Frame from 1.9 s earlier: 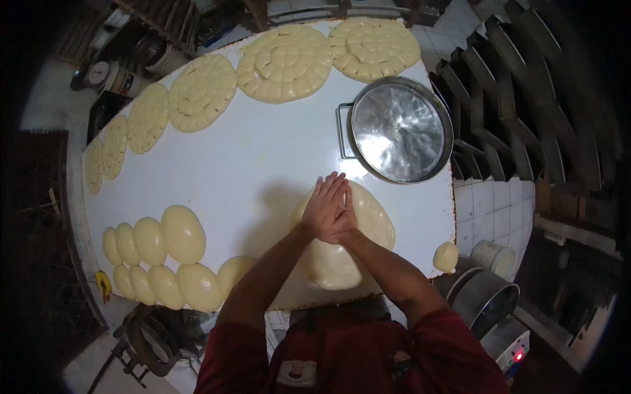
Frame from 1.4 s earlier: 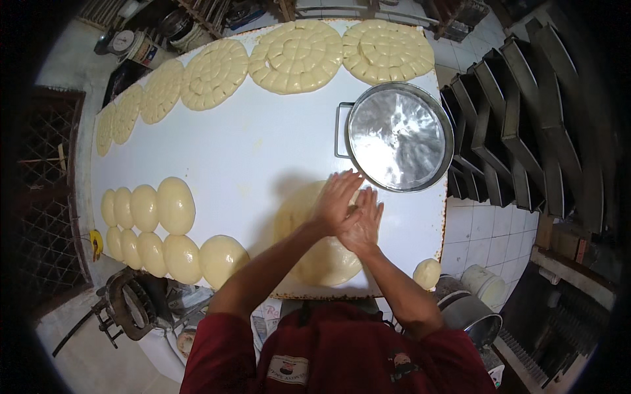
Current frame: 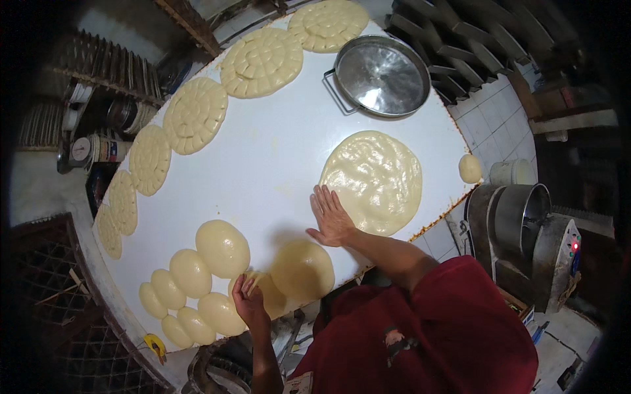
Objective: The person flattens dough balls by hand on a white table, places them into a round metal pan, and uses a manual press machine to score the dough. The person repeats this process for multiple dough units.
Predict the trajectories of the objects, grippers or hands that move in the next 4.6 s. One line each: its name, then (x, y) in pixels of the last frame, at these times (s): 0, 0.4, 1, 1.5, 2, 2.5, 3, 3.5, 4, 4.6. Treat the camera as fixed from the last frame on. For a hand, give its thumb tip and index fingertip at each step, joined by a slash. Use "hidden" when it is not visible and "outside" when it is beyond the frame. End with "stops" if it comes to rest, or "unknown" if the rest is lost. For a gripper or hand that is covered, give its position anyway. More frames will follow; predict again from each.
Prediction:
left hand: (256, 291)/(241, 278) (279, 274)/(261, 256) (331, 264)/(313, 249) (349, 260)/(331, 248) (329, 280)/(312, 270) (272, 290)/(260, 277) (258, 304)/(249, 293) (268, 298)/(257, 288) (314, 282)/(298, 275) (345, 276)/(326, 268)
right hand: (312, 228)/(318, 193) (346, 236)/(350, 201) (374, 225)/(371, 191) (398, 207)/(388, 176) (394, 212)/(398, 180) (353, 242)/(361, 208) (325, 238)/(318, 207) (318, 207)/(307, 174) (332, 169)/(333, 134) (393, 176)/(399, 146)

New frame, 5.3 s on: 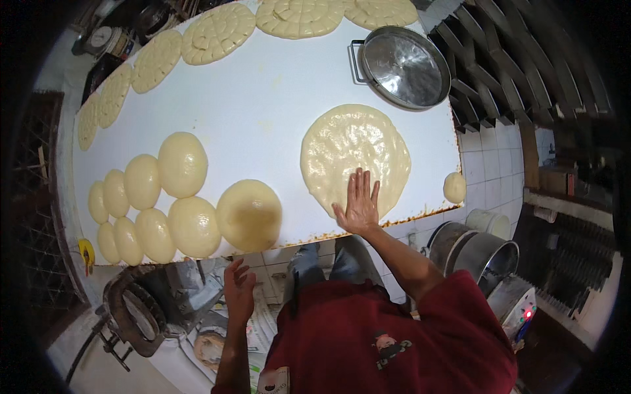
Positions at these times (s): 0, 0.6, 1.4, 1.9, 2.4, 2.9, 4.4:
left hand: (251, 275)/(241, 261) (228, 293)/(219, 281) (270, 271)/(258, 259) (297, 247)/(283, 231) (243, 247)/(236, 233) (235, 249)/(229, 236) (341, 153)/(330, 156)
right hand: (338, 205)/(359, 176) (294, 198)/(309, 165) (334, 135)/(349, 106) (354, 192)/(372, 163) (316, 182)/(334, 152) (325, 157)/(347, 130) (382, 162)/(374, 154)

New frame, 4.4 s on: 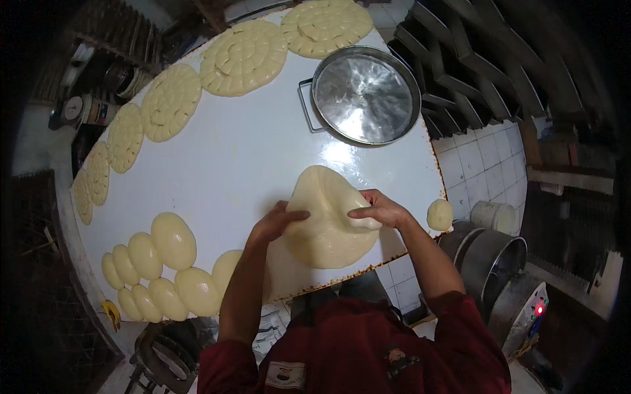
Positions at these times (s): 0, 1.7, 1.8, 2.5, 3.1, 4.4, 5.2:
flattened dough round: (330, 219) (339, 186) (338, 189) (328, 198) (326, 198) (331, 198) (319, 199)
round metal pan with handle: (366, 97) (343, 190) (341, 193) (332, 198) (324, 200) (334, 202) (316, 201)
left hand: (308, 212)/(301, 209) (285, 198)/(270, 193) (284, 200)/(269, 195) (275, 202)/(263, 197) (358, 219)/(354, 192) (323, 199)/(313, 171) (318, 199)/(295, 173)
right hand: (349, 215)/(342, 204) (300, 202)/(301, 167) (298, 203)/(298, 169) (306, 232)/(302, 201) (374, 180)/(376, 165) (333, 193)/(349, 169) (333, 202)/(340, 173)

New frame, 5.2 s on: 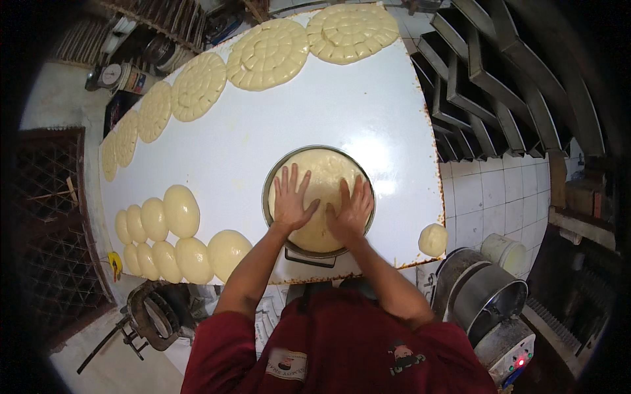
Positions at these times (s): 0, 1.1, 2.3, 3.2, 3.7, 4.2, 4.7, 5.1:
flattened dough round: (318, 200) (312, 227) (306, 227) (334, 249) (328, 263) (219, 292) (212, 294) (198, 290)
round metal pan with handle: (318, 201) (299, 229) (296, 232) (323, 258) (311, 281) (197, 314) (190, 310) (180, 308)
left hand: (319, 199)/(301, 171) (277, 214)/(265, 197) (317, 226)/(300, 201) (279, 265)/(278, 261) (283, 275)/(290, 276) (203, 315)/(219, 312) (208, 319)/(218, 315) (218, 310)/(225, 305)
right hand: (331, 205)/(343, 179) (316, 228)/(332, 203) (327, 217)/(336, 194) (385, 265)/(388, 267) (369, 287)/(371, 285) (251, 303)/(256, 300) (224, 292)/(234, 287) (206, 292)/(213, 289)

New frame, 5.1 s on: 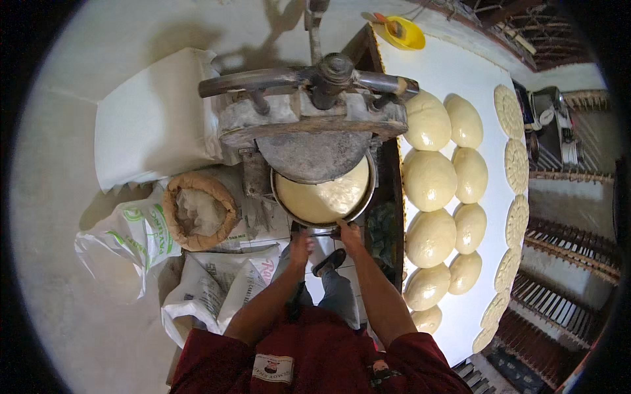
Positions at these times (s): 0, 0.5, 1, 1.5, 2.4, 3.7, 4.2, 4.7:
round metal pan with handle: (322, 191) (298, 176) (304, 181) stops
long metal press lever: (534, 31) (534, 31) (510, 235) (451, 324) (392, 365) hidden hidden (310, 1)
left hand: (297, 227)/(301, 229) (322, 194)/(325, 196) (302, 245)/(296, 237) (279, 313)/(274, 309) (257, 109)/(220, 91) (267, 54)/(254, 40) (257, 73)/(249, 76) (261, 192)/(251, 189)
right hand: (336, 221)/(334, 224) outside unknown

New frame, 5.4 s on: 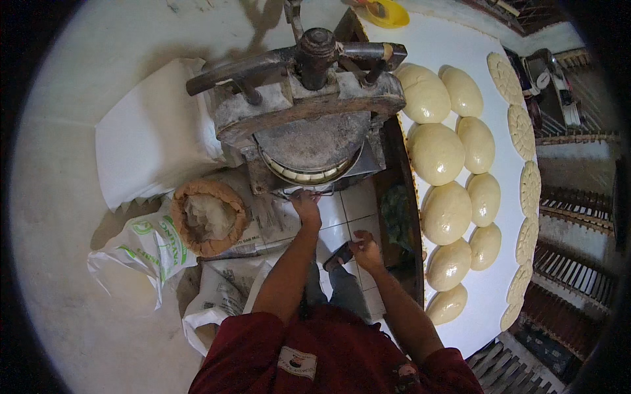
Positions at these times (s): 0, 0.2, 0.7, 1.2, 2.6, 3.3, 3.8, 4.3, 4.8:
flattened dough round: (308, 174) (311, 182) (353, 275) (448, 381) hidden (490, 325) stops
round metal pan with handle: (309, 175) (311, 182) (355, 280) (446, 380) (484, 329) (471, 315) (491, 286) (499, 295) (499, 295)
smooth dough ball: (484, 246) (484, 246) (484, 246) (484, 246) (484, 246) (484, 246) (484, 246) (484, 236) (505, 274)
left hand: (305, 189)/(301, 188) (280, 212)/(280, 215) (284, 293)/(279, 277) (421, 378)/(418, 391) (499, 307)/(495, 297) (470, 291)/(473, 284) (480, 273)/(479, 261) (467, 220)/(456, 214) (504, 264)/(495, 250)
right hand: (352, 242)/(356, 231) (357, 203)/(352, 202) (400, 254)/(393, 253) (480, 369)/(485, 353) (472, 347)/(465, 343) (465, 322)/(471, 316) (473, 316)/(477, 315) (491, 238)/(494, 228) (501, 280)/(495, 259)

